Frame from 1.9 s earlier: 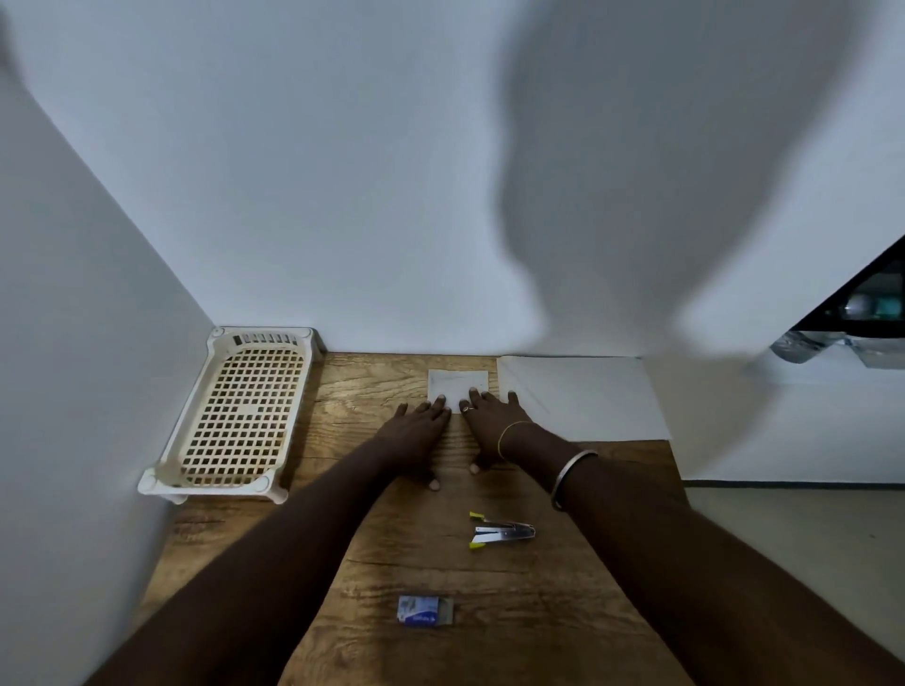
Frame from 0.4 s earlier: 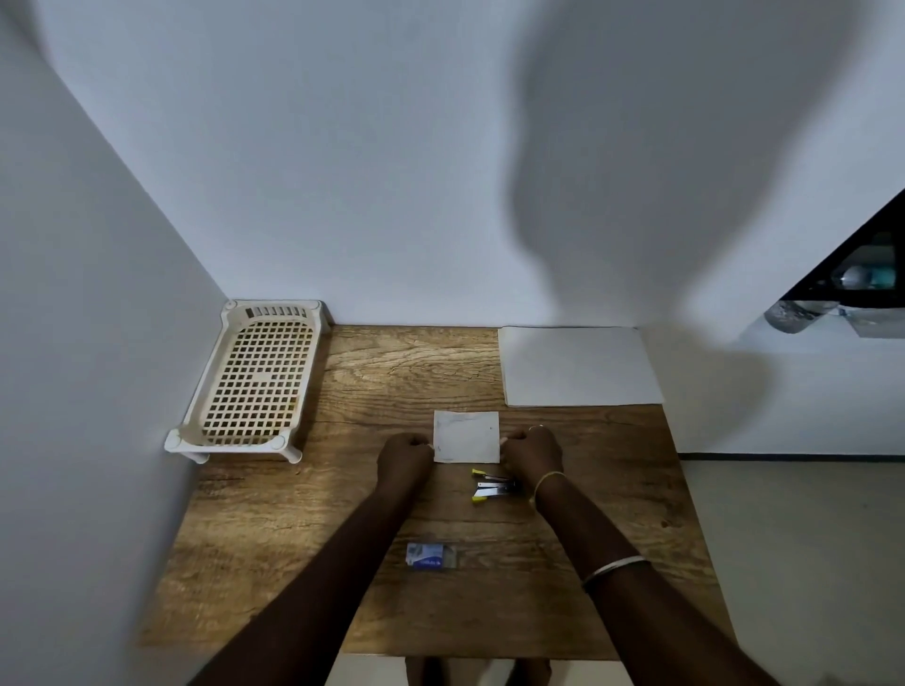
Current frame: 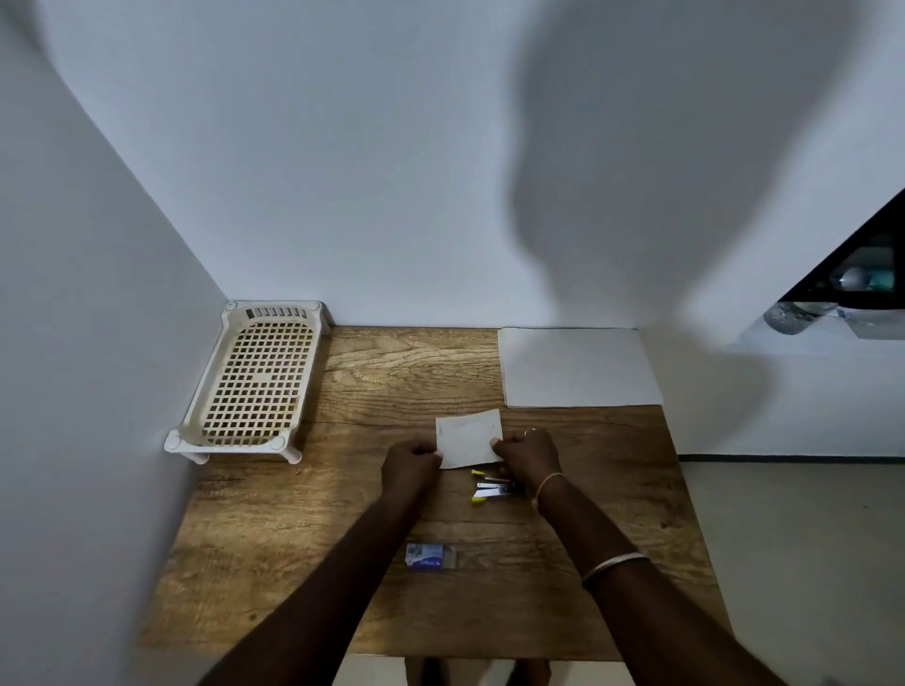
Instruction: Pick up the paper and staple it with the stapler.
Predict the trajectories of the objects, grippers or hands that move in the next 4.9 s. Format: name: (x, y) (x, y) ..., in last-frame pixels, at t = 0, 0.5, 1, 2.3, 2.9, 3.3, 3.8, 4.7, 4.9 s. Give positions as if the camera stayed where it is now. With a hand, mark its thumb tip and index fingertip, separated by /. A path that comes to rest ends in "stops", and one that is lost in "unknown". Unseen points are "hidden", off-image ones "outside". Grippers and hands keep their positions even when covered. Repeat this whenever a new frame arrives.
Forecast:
small white folded paper: (470, 438) (467, 396) (452, 369) (459, 362) (466, 366) stops
metal stapler with yellow tips: (496, 488) (496, 488) (496, 488) (464, 422) (464, 417) (467, 416) (469, 425) (471, 422) (472, 418)
left hand: (440, 454)/(440, 447) (442, 411)/(440, 410) (430, 388)/(429, 389) (437, 380)/(433, 379) (447, 387)/(444, 385) (448, 388)/(448, 382) (464, 383)/(450, 373) (464, 380)/(461, 372) (467, 376)/(466, 370)
right hand: (493, 445)/(493, 448) (498, 410)/(499, 416) (502, 442)/(509, 423) (454, 407)/(445, 408) (453, 404)/(446, 411) (456, 407)/(451, 410) (457, 410)/(456, 413) stops

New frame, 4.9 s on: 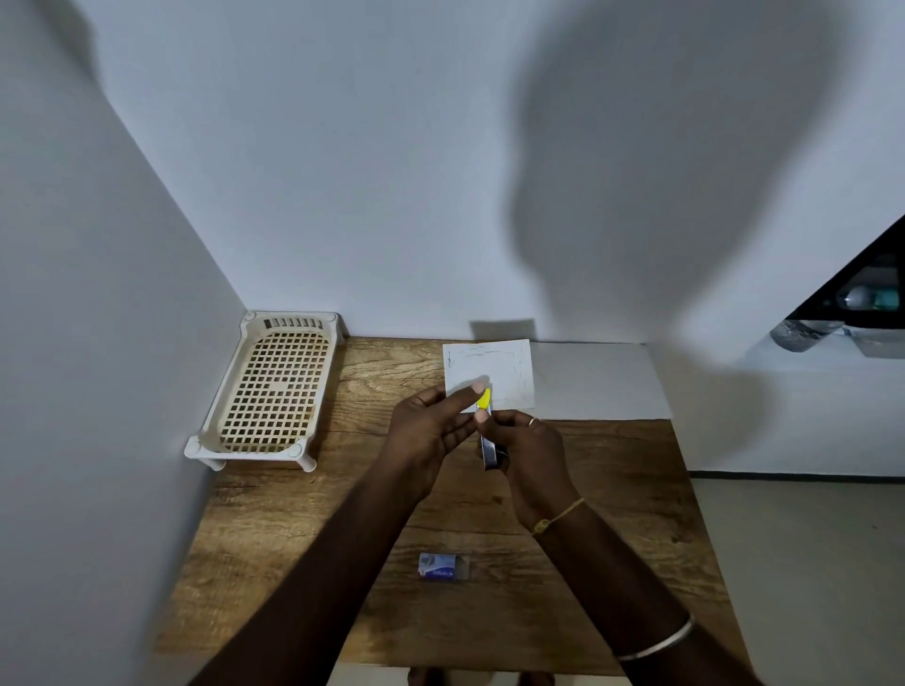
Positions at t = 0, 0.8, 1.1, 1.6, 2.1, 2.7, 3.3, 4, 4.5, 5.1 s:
left hand: (485, 387)/(483, 381) (469, 389)/(470, 392) (466, 388)/(467, 393) (466, 389)/(466, 392) (469, 386)/(468, 387) (475, 389)/(476, 389) stops

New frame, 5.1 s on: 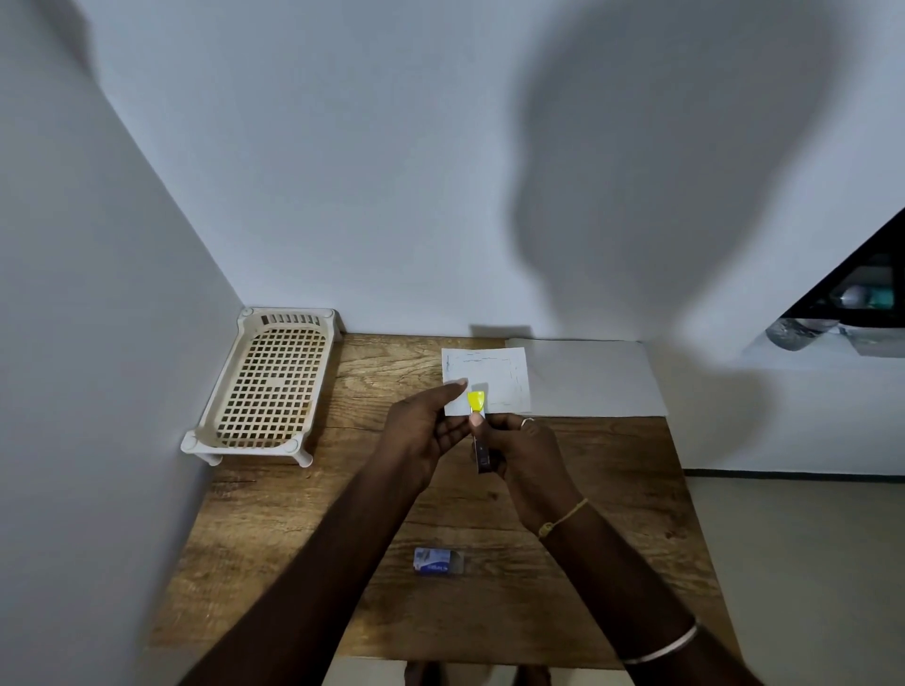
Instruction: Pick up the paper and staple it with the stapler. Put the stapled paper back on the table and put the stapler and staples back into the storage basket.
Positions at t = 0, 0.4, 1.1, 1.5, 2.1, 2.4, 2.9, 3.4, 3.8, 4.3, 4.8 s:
small white folded paper: (485, 380) (479, 379) (474, 383) (467, 381) (465, 389) (468, 396) (473, 402) (473, 397) (474, 404) (473, 414) (472, 418)
metal stapler with yellow tips: (481, 430) (484, 429) (488, 433) (487, 435) (493, 455) (496, 486) (502, 505) (513, 504) stops
left hand: (470, 388)/(469, 388) (462, 386)/(460, 386) (454, 388)/(451, 391) (448, 386)/(446, 388) (448, 395)/(444, 398) (451, 402)/(447, 404) (455, 407)/(451, 410) (453, 402)/(448, 405) (458, 417)/(451, 415) (456, 430)/(447, 430) (454, 437)/(435, 435)
right hand: (469, 417)/(466, 418) (472, 417)/(470, 419) (477, 418)/(475, 417) (478, 423)/(473, 420) (484, 471)/(488, 455) (491, 502)/(493, 479) (506, 516)/(500, 489) (514, 401)/(508, 414) (499, 416)/(504, 413) (495, 424)/(499, 426) (494, 432)/(506, 436)

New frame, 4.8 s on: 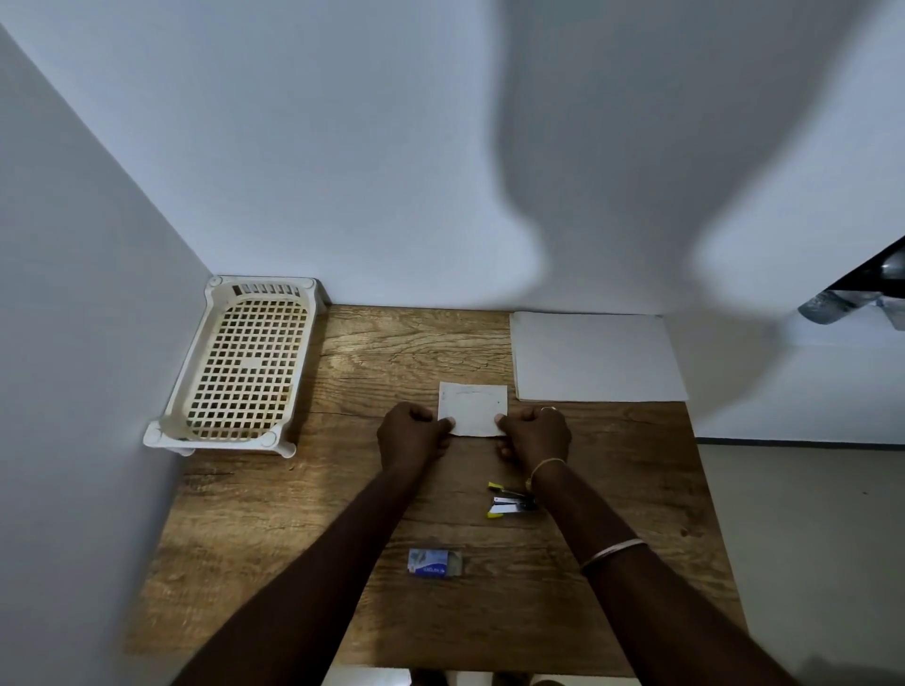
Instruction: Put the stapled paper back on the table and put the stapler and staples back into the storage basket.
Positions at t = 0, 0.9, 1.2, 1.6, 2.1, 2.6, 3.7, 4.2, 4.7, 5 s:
small white folded paper: (472, 409) (473, 409) (474, 375) (476, 330) (475, 325) (476, 326) (473, 336) stops
left hand: (452, 424)/(431, 422) (465, 470)/(455, 426) (465, 434)/(457, 391) (472, 388)/(460, 346) (474, 386)/(459, 341) (469, 387)/(459, 340) (449, 577)/(447, 520) (441, 595)/(451, 536) (439, 584)/(461, 548) (440, 581)/(458, 558)
right hand: (496, 420)/(509, 425) (475, 455)/(485, 426) (477, 417)/(485, 389) (479, 367)/(486, 345) (481, 363)/(486, 340) (481, 369)/(488, 340) (500, 558)/(495, 523) (472, 595)/(467, 577) (463, 582)/(467, 584) (456, 579)/(461, 576)

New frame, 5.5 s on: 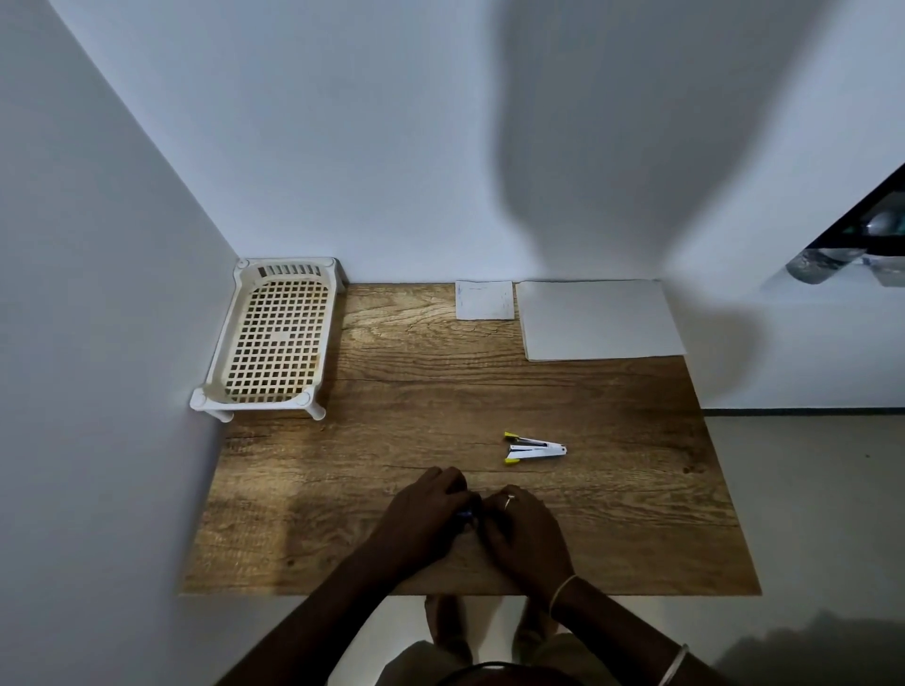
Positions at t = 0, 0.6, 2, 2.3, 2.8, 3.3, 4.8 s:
small blue staple box: (464, 515) (459, 508) (458, 508) (459, 509) (457, 509) (454, 509) (539, 447)
left hand: (461, 520)/(477, 500) (465, 519)/(472, 471) (462, 523)/(468, 478) (462, 522)/(467, 480) (463, 525)/(468, 476) (441, 528)/(445, 493) (532, 463)/(537, 416)
right hand: (481, 511)/(476, 509) (483, 504)/(480, 495) (475, 513)/(481, 503) (472, 514)/(480, 503) (486, 524)/(482, 500) (473, 512)/(469, 475) (549, 450)/(542, 414)

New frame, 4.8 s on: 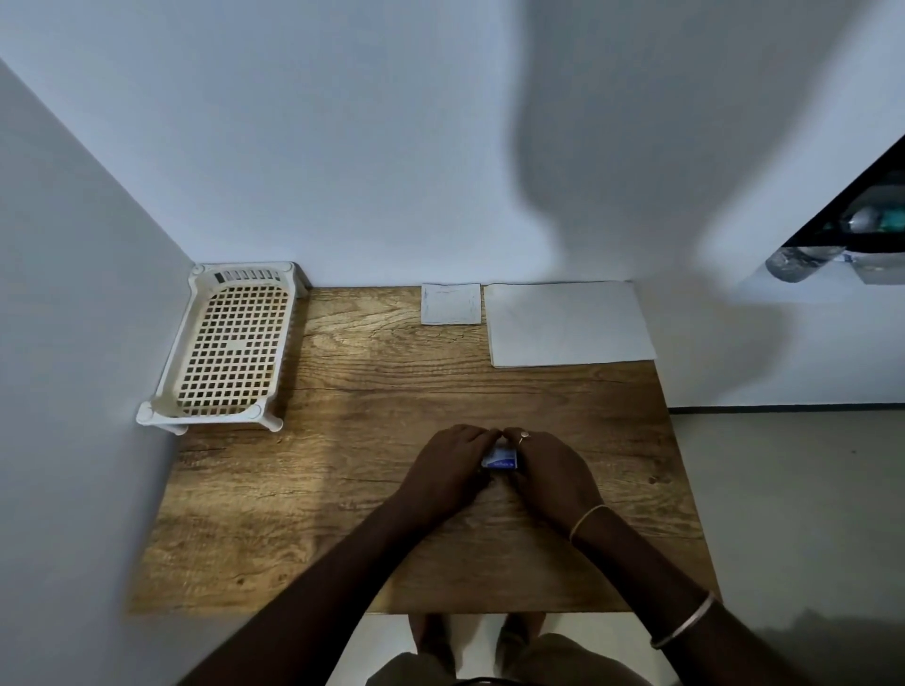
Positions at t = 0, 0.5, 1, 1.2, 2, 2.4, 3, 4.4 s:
small blue staple box: (499, 458) (491, 458) (358, 365) (287, 323) (237, 301) (229, 301) (234, 351) (229, 354)
left hand: (491, 475)/(498, 426) (481, 458)/(484, 431) (352, 375)/(349, 347) (277, 336)/(275, 308) (227, 312)/(231, 285) (215, 316)/(226, 289) (229, 367)/(227, 345) (221, 367)/(217, 336)
right hand: (508, 461)/(504, 424) (495, 462)/(492, 427) (369, 374)/(364, 349) (302, 329)/(295, 310) (249, 302)/(246, 291) (243, 306)/(247, 303) (242, 348)/(242, 348) (245, 351)/(243, 342)

